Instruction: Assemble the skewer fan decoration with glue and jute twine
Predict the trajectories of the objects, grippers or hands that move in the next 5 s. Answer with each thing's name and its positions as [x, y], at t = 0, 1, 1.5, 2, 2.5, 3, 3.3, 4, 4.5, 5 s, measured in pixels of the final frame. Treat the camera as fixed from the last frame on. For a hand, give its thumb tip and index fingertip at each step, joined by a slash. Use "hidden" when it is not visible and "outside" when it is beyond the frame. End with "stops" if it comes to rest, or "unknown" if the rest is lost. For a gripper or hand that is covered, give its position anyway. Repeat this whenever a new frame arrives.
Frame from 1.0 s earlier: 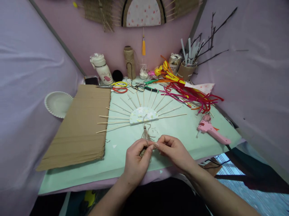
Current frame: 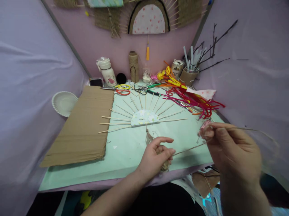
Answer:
small jute twine ball: [165, 163] hidden hidden [272, 189] [186, 133] [156, 120] [135, 122] [115, 142] [113, 144] [110, 147]
left hand: [175, 148]/[172, 144] [141, 119]/[142, 116] [184, 151]/[189, 150] [214, 199]/[218, 193] [170, 149]/[171, 146] [159, 118]/[156, 112] [139, 122]/[137, 117] [125, 140]/[125, 129] [122, 126]/[125, 124] [142, 114]/[140, 120]

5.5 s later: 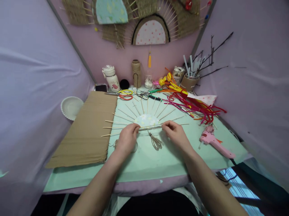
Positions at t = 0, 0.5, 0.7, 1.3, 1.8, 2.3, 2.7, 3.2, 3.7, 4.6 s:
left hand: [138, 128]/[141, 130] [137, 131]/[139, 133] [133, 132]/[135, 132] [131, 132]/[134, 131] [132, 131]/[134, 132] [132, 132]/[135, 133] [134, 132]/[134, 134] [135, 131]/[131, 133] [132, 132]/[130, 129] [131, 131]/[131, 128]
right hand: [163, 125]/[163, 128] [164, 129]/[161, 133] [162, 130]/[160, 134] [162, 129]/[161, 132] [163, 128]/[162, 132] [163, 127]/[162, 131] [165, 125]/[165, 126] [163, 129]/[165, 128] [164, 130]/[165, 130] [164, 127]/[163, 124]

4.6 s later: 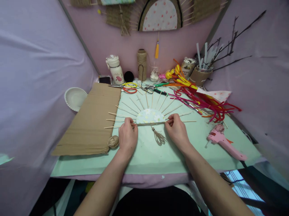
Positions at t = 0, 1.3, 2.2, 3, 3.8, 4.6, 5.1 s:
left hand: [134, 125]/[133, 122] [142, 135]/[140, 134] [151, 126]/[151, 129] [153, 129]/[150, 135] [141, 130]/[144, 133] [134, 125]/[137, 126] [137, 131]/[137, 132]
right hand: [168, 123]/[168, 119] [155, 137]/[151, 136] [152, 126]/[151, 127] [152, 132]/[149, 128] [164, 121]/[163, 122] [164, 124]/[163, 126] [166, 122]/[165, 124]

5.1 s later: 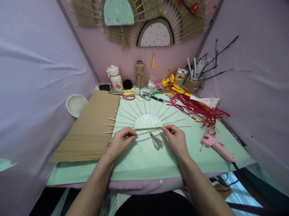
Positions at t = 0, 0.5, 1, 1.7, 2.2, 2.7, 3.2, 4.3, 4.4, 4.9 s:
left hand: [136, 135]/[136, 137] [133, 131]/[132, 129] [132, 130]/[133, 128] [133, 129]/[134, 129] [125, 140]/[129, 140] [116, 142]/[123, 142] [136, 83]/[142, 84] [150, 113]/[151, 118] [147, 114]/[147, 119] [141, 119]/[142, 124]
right hand: [163, 127]/[162, 129] [163, 128]/[161, 130] [162, 129]/[160, 131] [163, 127]/[160, 130] [155, 136]/[156, 141] [139, 142]/[139, 146] [160, 86]/[159, 88] [155, 109]/[154, 113] [156, 109]/[153, 111] [167, 126]/[165, 126]

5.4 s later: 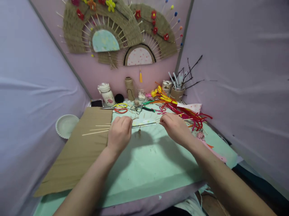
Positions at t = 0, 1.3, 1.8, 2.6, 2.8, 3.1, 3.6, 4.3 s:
semicircle skewer fan with tassel: [144, 122] [160, 126] [158, 122] [156, 127] [155, 128] [155, 129] [155, 130] [156, 131]
pink hot glue gun: [208, 148] [208, 148] [205, 146] [192, 147] [181, 149] [178, 153] stops
left hand: [132, 122]/[132, 124] [138, 134]/[137, 129] [139, 129]/[137, 125] [140, 132]/[136, 132] [142, 132]/[137, 132] [143, 134]/[137, 134] stops
right hand: [161, 122]/[161, 124] [171, 125]/[171, 128] [203, 149]/[205, 143] [195, 158]/[181, 152] [183, 161]/[171, 156] [182, 166]/[172, 162] [181, 161]/[171, 162] [182, 161]/[174, 164]

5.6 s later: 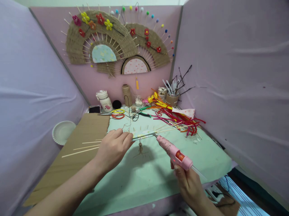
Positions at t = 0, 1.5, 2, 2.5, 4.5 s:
pink hot glue gun: [175, 154] hidden [179, 155] [177, 157] [180, 158]

